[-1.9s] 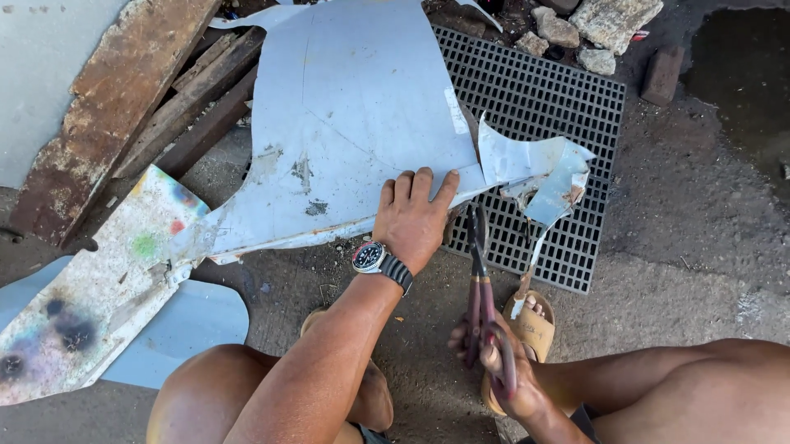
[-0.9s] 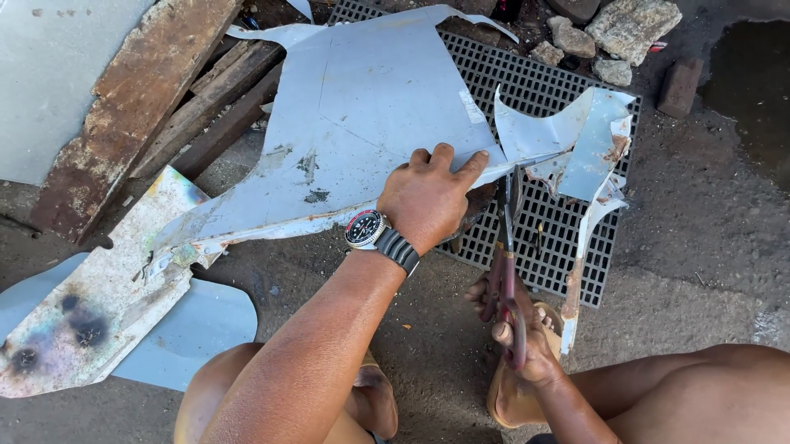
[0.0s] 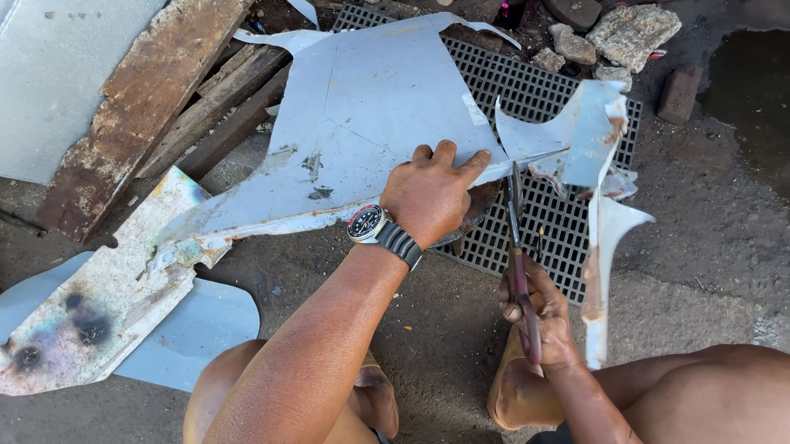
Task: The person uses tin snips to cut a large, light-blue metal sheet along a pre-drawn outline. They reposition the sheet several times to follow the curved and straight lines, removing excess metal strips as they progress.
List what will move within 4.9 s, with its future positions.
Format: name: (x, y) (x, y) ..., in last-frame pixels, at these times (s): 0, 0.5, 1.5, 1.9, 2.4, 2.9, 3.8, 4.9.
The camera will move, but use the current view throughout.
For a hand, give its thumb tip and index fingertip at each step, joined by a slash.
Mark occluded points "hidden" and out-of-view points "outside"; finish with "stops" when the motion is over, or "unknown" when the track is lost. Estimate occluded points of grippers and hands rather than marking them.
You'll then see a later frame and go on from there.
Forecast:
left hand: (464, 187)/(488, 153) (473, 185)/(500, 146) (512, 218)/(499, 201) (548, 270)/(522, 267) (538, 271)/(507, 267) (535, 274)/(501, 268) (457, 177)/(476, 184) (453, 174)/(470, 182)
right hand: (511, 308)/(523, 258) (523, 313)/(526, 264) (506, 311)/(509, 272) (505, 306)/(512, 260) (551, 319)/(526, 275) (498, 320)/(503, 272) (516, 315)/(513, 261) (545, 312)/(518, 266)

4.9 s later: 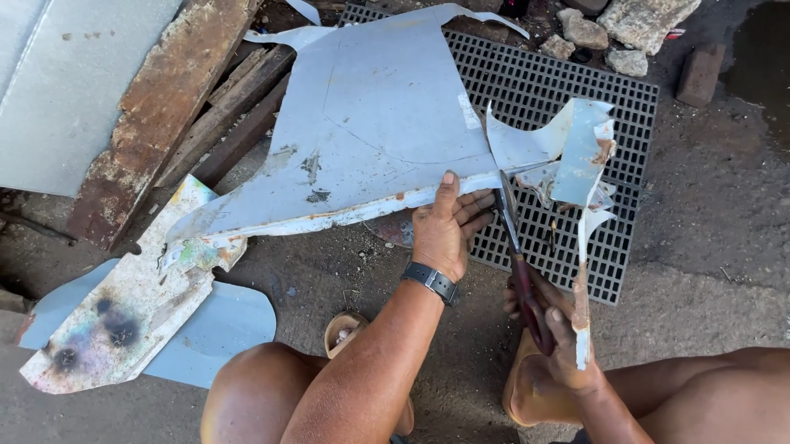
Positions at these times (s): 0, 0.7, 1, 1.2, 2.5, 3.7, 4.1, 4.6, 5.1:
tin snips with dark red handles: (517, 259) (508, 247) (510, 244) (507, 243) (496, 243) (502, 249) (514, 317) (491, 318) (458, 336)
large light-blue metal sheet: (375, 122) (371, 114) (368, 115) (368, 117) (362, 122) (356, 127) (359, 123) (352, 123) (353, 124)
left hand: (452, 177)/(471, 182) (441, 155)/(459, 167) (435, 157)/(453, 166) (436, 158)/(450, 163) (524, 242)/(510, 240) (440, 198)/(450, 159) (452, 205)/(451, 159) (462, 188)/(446, 163) (451, 196)/(447, 154)
right hand: (550, 313)/(523, 266) (559, 326)/(514, 267) (536, 280)/(513, 263) (511, 290)/(509, 253) (505, 306)/(514, 296) (531, 314)/(516, 284) (545, 322)/(535, 319) (476, 353)/(492, 349) (474, 380)/(464, 372)

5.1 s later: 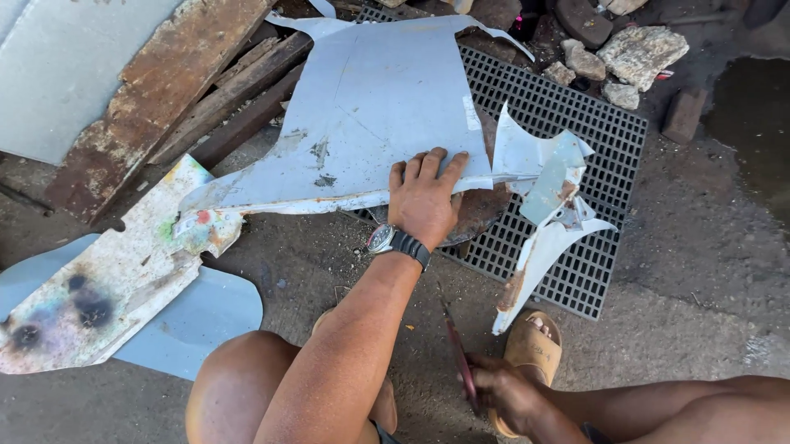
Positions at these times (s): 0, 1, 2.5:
tin snips with dark red handles: (453, 335) (502, 264) (507, 239)
left hand: (462, 196)/(464, 155) (450, 167)/(470, 135) (453, 170)/(467, 140)
right hand: (466, 379)/(456, 371) (521, 292)/(491, 279) (493, 293)/(498, 245)

